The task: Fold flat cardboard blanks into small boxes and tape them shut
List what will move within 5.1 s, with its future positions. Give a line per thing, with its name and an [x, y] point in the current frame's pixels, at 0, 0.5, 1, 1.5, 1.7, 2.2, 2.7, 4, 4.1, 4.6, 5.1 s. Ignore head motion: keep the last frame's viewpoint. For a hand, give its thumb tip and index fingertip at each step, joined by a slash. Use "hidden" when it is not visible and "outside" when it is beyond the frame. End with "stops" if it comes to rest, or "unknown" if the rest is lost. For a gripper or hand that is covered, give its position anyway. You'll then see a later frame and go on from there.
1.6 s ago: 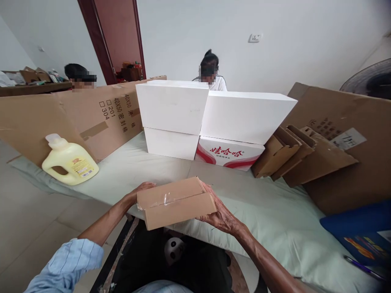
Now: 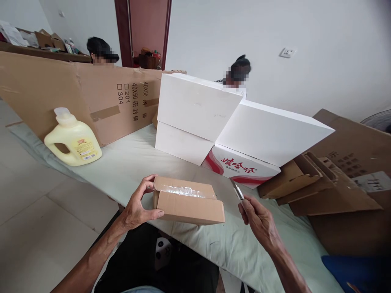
white utility knife: [238, 192] [181, 192] [178, 191] [176, 191] [184, 193] [190, 195] [209, 195] [246, 210] [249, 209] [227, 233] hidden
left hand: [162, 211]/[156, 191] [162, 213]/[157, 190] [161, 213]/[157, 190] [160, 211]/[157, 190] [161, 212]/[157, 190] [167, 215]/[161, 190] [167, 212]/[160, 189] [159, 214]/[161, 181] [159, 215]/[162, 179] [155, 210]/[159, 172] [168, 197]/[171, 189]
right hand: [240, 200]/[236, 205] [188, 192]/[192, 201] [186, 191]/[192, 198] [187, 188]/[193, 195] [192, 190]/[200, 197] [198, 193]/[204, 199] [220, 193]/[226, 203] [245, 214]/[240, 215] [250, 208]/[244, 208] [233, 225]/[230, 223] [203, 211]/[205, 208]

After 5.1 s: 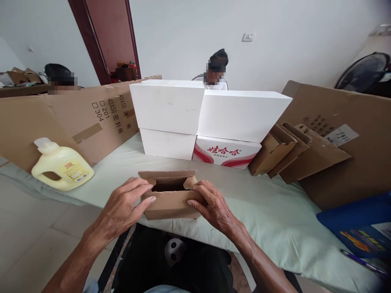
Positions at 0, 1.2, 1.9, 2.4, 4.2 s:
right hand: [188, 199]/[191, 196] [188, 198]/[193, 199] [188, 198]/[197, 203] [188, 199]/[197, 205] [200, 198]/[205, 180]

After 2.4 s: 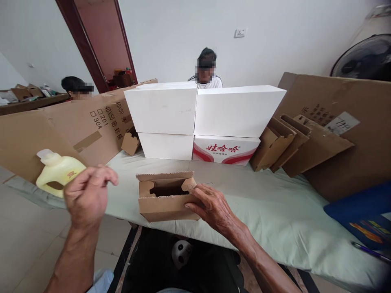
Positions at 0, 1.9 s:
small brown cardboard box: [167, 198] [175, 197]
left hand: [109, 171]/[111, 184] [147, 195]/[137, 191]
right hand: [187, 200]/[196, 204] [198, 197]/[204, 180]

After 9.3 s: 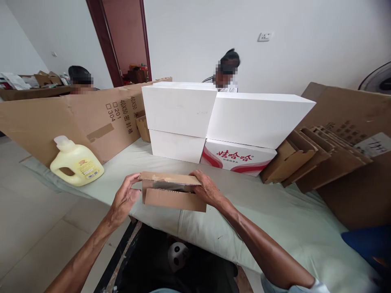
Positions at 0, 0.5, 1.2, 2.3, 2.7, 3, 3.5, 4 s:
small brown cardboard box: [173, 191] [172, 188] [173, 198] [166, 203] [170, 209] [171, 200] [172, 180] [173, 179]
white utility knife: [232, 222] [232, 222] hidden [188, 203] [190, 198] [196, 189] [199, 168] [199, 167]
strip of clear packing tape: [168, 180] [166, 176] [177, 200] [174, 199] [177, 196] [159, 190] [120, 201] [135, 180]
left hand: [140, 186]/[141, 174] [149, 177]/[149, 173] [140, 190]/[156, 183] [175, 189]/[174, 198] [171, 187]/[172, 194] [144, 172]/[142, 177] [131, 163]/[125, 171] [132, 175]/[136, 177]
right hand: [194, 184]/[189, 180] [205, 190]/[206, 188] [204, 198]/[206, 188] [191, 203]/[180, 201] [185, 196]/[182, 199] [189, 192]/[186, 191] [188, 169]/[190, 172] [187, 168]/[190, 172]

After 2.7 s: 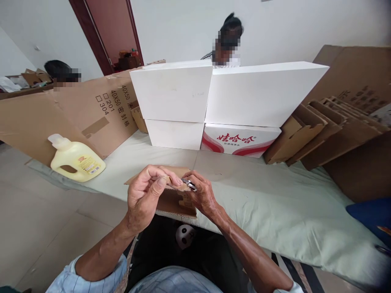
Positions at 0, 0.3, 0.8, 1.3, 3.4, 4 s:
small brown cardboard box: [171, 197] [171, 188] [171, 169] [172, 167] [173, 189] [174, 188]
white utility knife: [191, 185] [196, 176] [197, 154] [197, 153] [232, 204] [232, 204]
strip of clear packing tape: [173, 183] [150, 179] [118, 193] [133, 172] [142, 224] [142, 224]
left hand: [165, 175]/[167, 182] [125, 160]/[128, 167] [125, 154]/[119, 163] [130, 167]/[134, 169] [150, 193]/[162, 171] [145, 206]/[155, 170]
right hand: [186, 184]/[182, 187] [190, 179]/[186, 179] [186, 157]/[189, 159] [185, 155]/[190, 159] [194, 179]/[181, 174] [201, 187]/[208, 178]

